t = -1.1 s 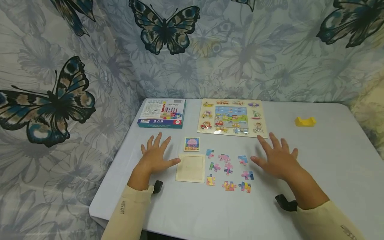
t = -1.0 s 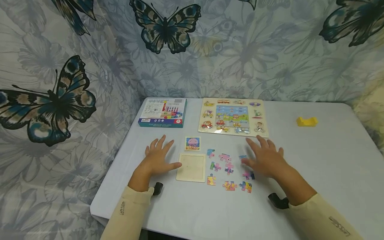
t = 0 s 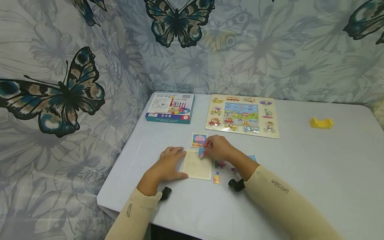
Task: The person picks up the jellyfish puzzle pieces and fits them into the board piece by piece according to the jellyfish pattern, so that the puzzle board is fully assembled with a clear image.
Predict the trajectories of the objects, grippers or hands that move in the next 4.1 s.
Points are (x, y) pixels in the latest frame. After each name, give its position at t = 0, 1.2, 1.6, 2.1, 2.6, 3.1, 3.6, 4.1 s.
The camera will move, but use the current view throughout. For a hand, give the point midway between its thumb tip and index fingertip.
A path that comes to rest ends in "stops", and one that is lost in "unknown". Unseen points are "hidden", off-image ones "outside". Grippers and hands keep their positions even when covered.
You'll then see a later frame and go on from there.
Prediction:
blue corner jigsaw piece with pink patch: (202, 153) (190, 155) stops
pink jellyfish face jigsaw piece: hidden (230, 155) (226, 154) (195, 156) (196, 156) stops
blue corner jigsaw piece with pink tab: (253, 159) (253, 159) (253, 159) (253, 159) (253, 159) (251, 157) (248, 156) (205, 157)
left hand: (193, 164) (194, 166) (195, 166) (195, 167) (197, 166) (200, 166) (204, 167) (205, 168)
right hand: (210, 152) (234, 155) (228, 155) (201, 156) (203, 154) (248, 157) (250, 158) (211, 156)

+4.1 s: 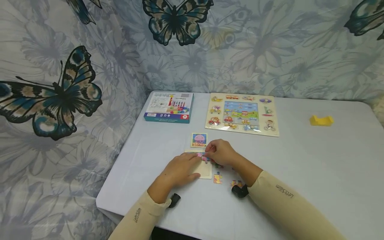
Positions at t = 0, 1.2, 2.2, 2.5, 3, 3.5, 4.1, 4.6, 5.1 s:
green and pink jigsaw piece: (219, 165) (219, 165) (219, 164) (202, 161) (191, 161) stops
pink tentacle jigsaw piece: (237, 166) (237, 166) (237, 166) (237, 166) (237, 166) hidden hidden (235, 164) (202, 161)
left hand: (206, 167) (208, 167) (197, 163) (196, 163) (195, 156) (196, 155) (200, 158) stops
right hand: (212, 155) (212, 152) (226, 165) (211, 161) (198, 161) (205, 159) (240, 169) (239, 167) (208, 160)

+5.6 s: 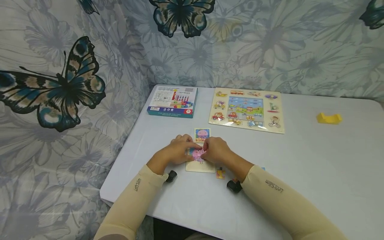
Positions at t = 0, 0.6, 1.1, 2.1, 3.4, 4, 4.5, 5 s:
dark blue and pink jigsaw piece: (263, 169) hidden hidden (261, 172) (208, 158) stops
left hand: (204, 154) (206, 152) (206, 152) (210, 155) stops
right hand: (208, 155) (209, 154) (209, 152) (251, 162) (213, 157) (214, 154) (218, 152) (221, 162)

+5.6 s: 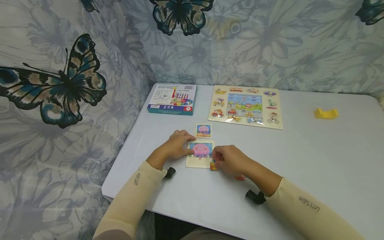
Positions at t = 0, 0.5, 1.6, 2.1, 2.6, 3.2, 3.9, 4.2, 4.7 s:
yellow-orange corner jigsaw piece: (214, 165) (193, 160) stops
orange and pink jigsaw piece: (240, 177) (240, 177) (240, 177) (240, 177) (240, 177) (240, 177) (221, 165) (199, 161) (198, 161)
left hand: (201, 146) (200, 147) (200, 148) (200, 148) (200, 149) (200, 151) (196, 174) stops
right hand: (219, 164) (199, 157) (201, 154) (202, 154) (200, 158) (233, 165) (225, 168) (205, 163) (205, 163)

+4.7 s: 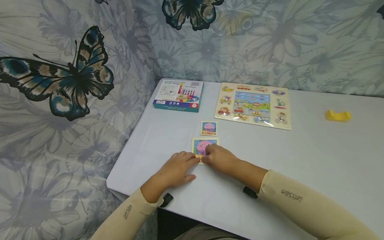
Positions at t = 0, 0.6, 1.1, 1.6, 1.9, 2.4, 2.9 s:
blue and yellow corner jigsaw piece: hidden hidden (261, 179) (223, 160) (214, 157) stops
right hand: (210, 162) (245, 169) (266, 181) (229, 165) (219, 161) (219, 159) (221, 158)

